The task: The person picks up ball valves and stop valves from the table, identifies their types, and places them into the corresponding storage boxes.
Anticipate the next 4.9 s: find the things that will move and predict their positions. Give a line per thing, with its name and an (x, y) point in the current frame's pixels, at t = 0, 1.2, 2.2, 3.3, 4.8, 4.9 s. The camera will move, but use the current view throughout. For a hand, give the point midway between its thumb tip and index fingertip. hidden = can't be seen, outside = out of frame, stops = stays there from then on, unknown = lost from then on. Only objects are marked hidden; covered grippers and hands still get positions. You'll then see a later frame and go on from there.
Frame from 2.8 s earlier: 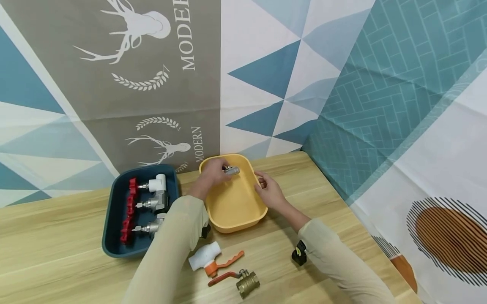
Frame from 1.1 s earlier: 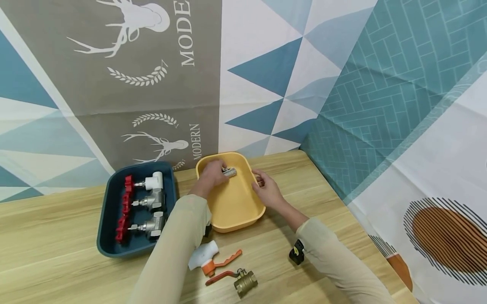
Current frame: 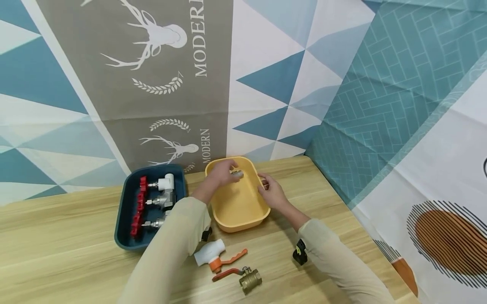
left hand: (234, 173) (229, 185) (217, 213) (207, 235) (207, 252) (208, 253)

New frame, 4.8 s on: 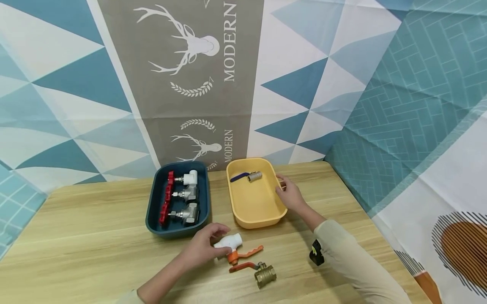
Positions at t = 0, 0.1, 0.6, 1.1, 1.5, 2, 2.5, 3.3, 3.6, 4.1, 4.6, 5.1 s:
white ball valve with orange handle: (231, 248) (231, 248) (231, 248) (231, 248) (231, 248) (233, 249) (229, 242) (228, 228) (233, 221) (238, 210) (242, 199) (245, 193)
left hand: (226, 243) (228, 244) (231, 248) (232, 252) (232, 251) (233, 251) (230, 245) (231, 230) (235, 223) (240, 212) (245, 200) (246, 193)

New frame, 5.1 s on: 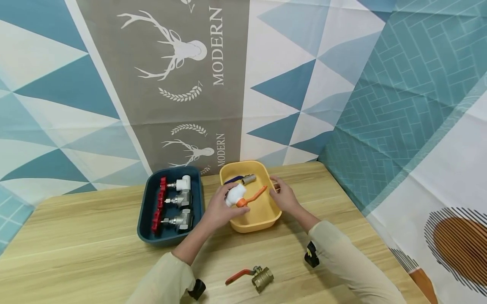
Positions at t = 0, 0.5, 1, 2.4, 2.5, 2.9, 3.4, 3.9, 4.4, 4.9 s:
white ball valve with orange handle: (238, 197) (242, 191) (243, 189) (246, 185) stops
left hand: (239, 196) (243, 191) (242, 189) (245, 187) (245, 188) (247, 189) (245, 188) (244, 188) stops

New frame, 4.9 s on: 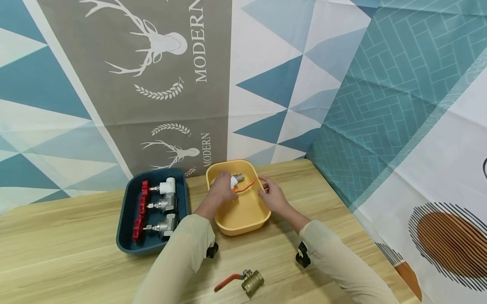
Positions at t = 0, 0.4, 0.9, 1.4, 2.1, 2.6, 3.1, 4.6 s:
left hand: (229, 189) (228, 190) (228, 190) (228, 190) (229, 190) (229, 188) (233, 183) (233, 205)

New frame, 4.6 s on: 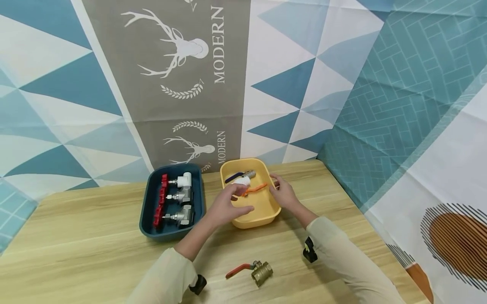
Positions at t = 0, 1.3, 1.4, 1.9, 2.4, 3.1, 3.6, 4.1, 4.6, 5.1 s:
brass ball valve with red handle: (260, 272) (260, 272) (260, 272) (260, 272) (260, 272) (261, 271) (262, 272) (260, 272) (258, 260) (254, 246)
left hand: (246, 199) (251, 241) (252, 245) (257, 265) (260, 273) (260, 279) (259, 280) (259, 281) (257, 266) (254, 251)

